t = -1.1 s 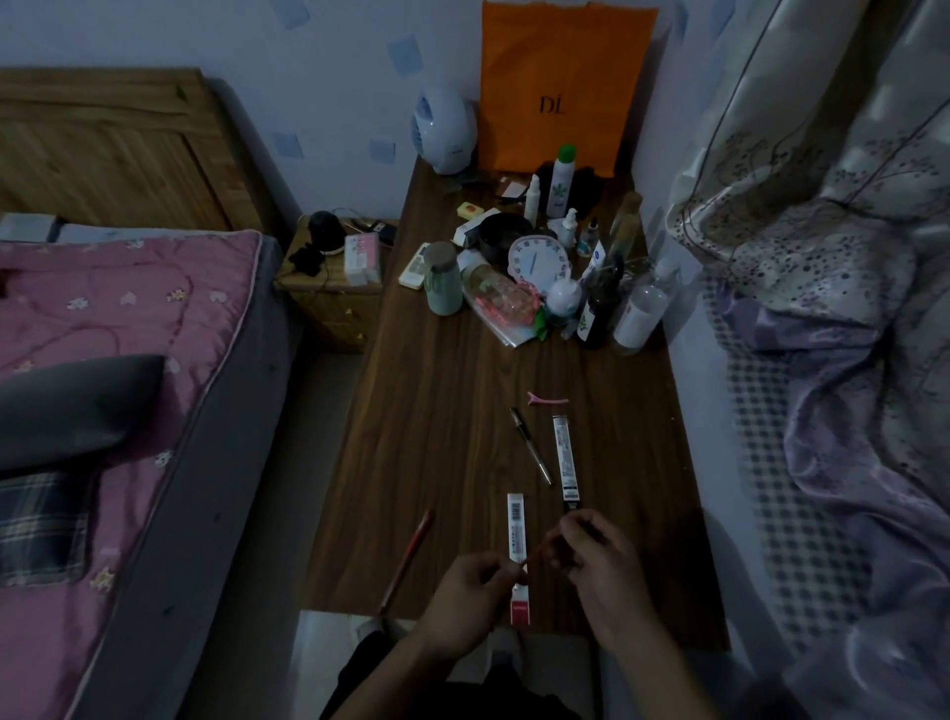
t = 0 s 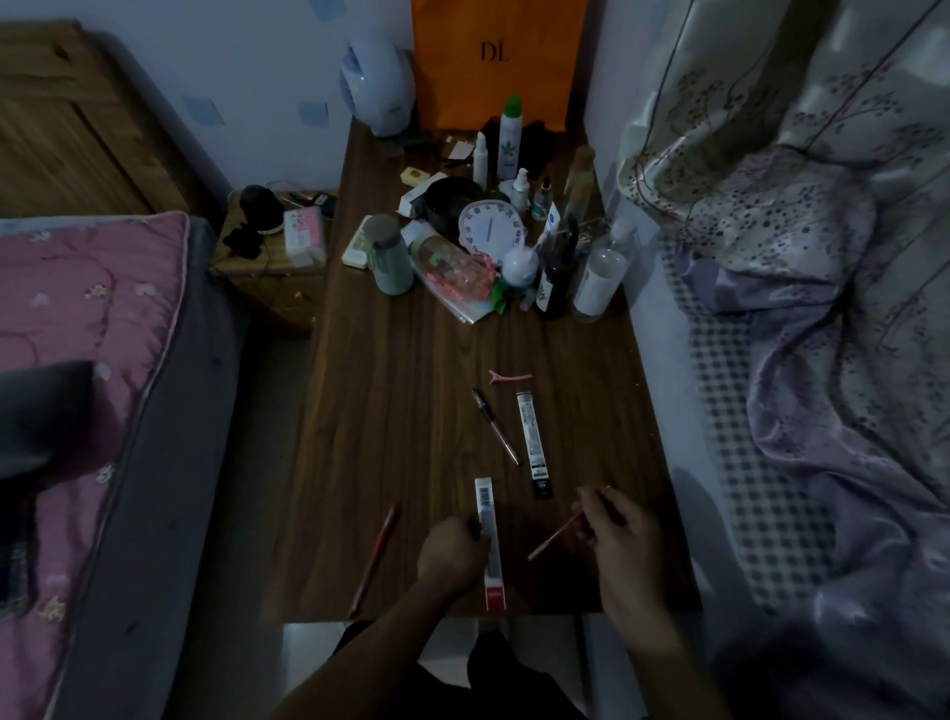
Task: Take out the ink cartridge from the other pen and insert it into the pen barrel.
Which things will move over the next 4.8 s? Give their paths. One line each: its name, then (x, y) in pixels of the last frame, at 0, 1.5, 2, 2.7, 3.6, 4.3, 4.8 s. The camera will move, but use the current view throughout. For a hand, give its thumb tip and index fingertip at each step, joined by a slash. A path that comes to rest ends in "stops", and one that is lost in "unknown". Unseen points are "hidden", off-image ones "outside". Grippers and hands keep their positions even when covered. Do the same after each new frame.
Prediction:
red ink cartridge: (566, 527) (554, 481) (542, 487) (513, 502) hidden hidden hidden
white refill sleeve with red end: (490, 545) (455, 606) (480, 528) (483, 529) (481, 505) (484, 494) (480, 495)
left hand: (487, 530)/(487, 536) (492, 507)/(508, 533) (483, 525)/(500, 541) (488, 528)/(488, 549) (486, 506)/(505, 525) (492, 491)/(507, 505) (487, 492)/(499, 515)
right hand: (582, 497)/(582, 485) (581, 474)/(574, 466) (575, 469)/(565, 465) (523, 478)/(513, 473) (495, 497)/(484, 486) (492, 494)/(483, 483) (487, 497)/(479, 490)

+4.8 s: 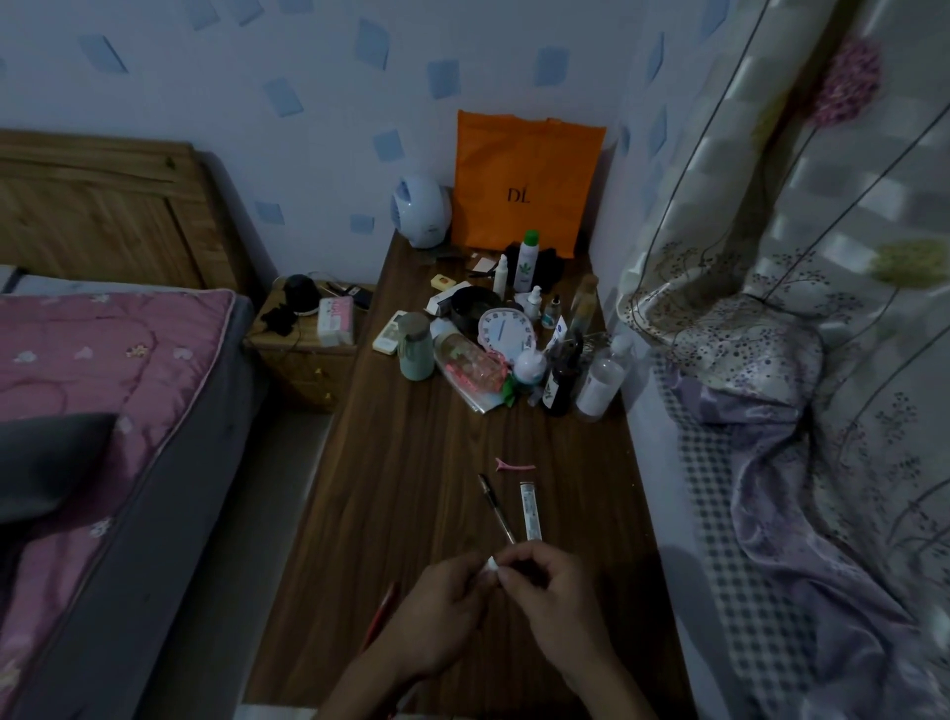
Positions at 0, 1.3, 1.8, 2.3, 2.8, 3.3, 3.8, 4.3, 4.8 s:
white refill sleeve with red end: (490, 567) (490, 583) (483, 577) (479, 598) (462, 621) (443, 641) (447, 646) (467, 642) (464, 650)
left hand: (497, 564)/(506, 588) (482, 581)/(488, 608) (481, 576)/(487, 596) (490, 565)/(495, 598) (488, 567)/(492, 587) (471, 578)/(476, 591) (453, 603)/(462, 611) (409, 607)/(411, 628) (404, 603)/(407, 621)
right hand: (495, 571)/(490, 562) (504, 551)/(509, 527) (494, 558)/(489, 547) (493, 561)/(492, 540) (492, 566)/(493, 539) (482, 569)/(474, 562) (469, 574)/(462, 574) (470, 576)/(471, 566) (473, 589)/(474, 582)

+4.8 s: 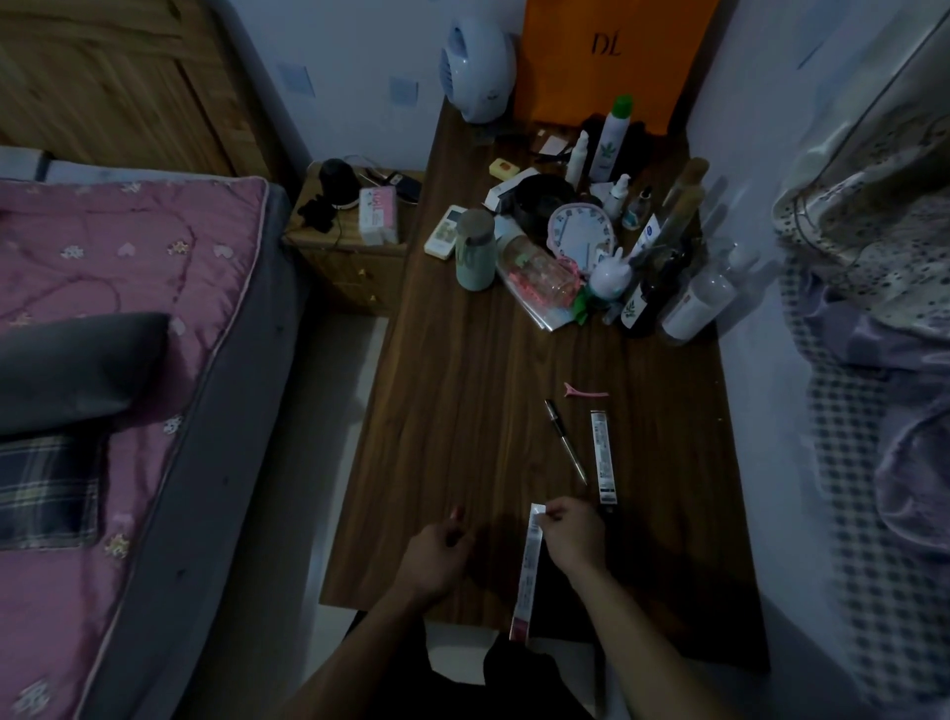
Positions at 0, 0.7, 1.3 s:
white refill sleeve with red end: (528, 573) (546, 572) (550, 574)
right hand: (538, 517)/(539, 509) (543, 514)/(545, 506) (573, 528)/(567, 527)

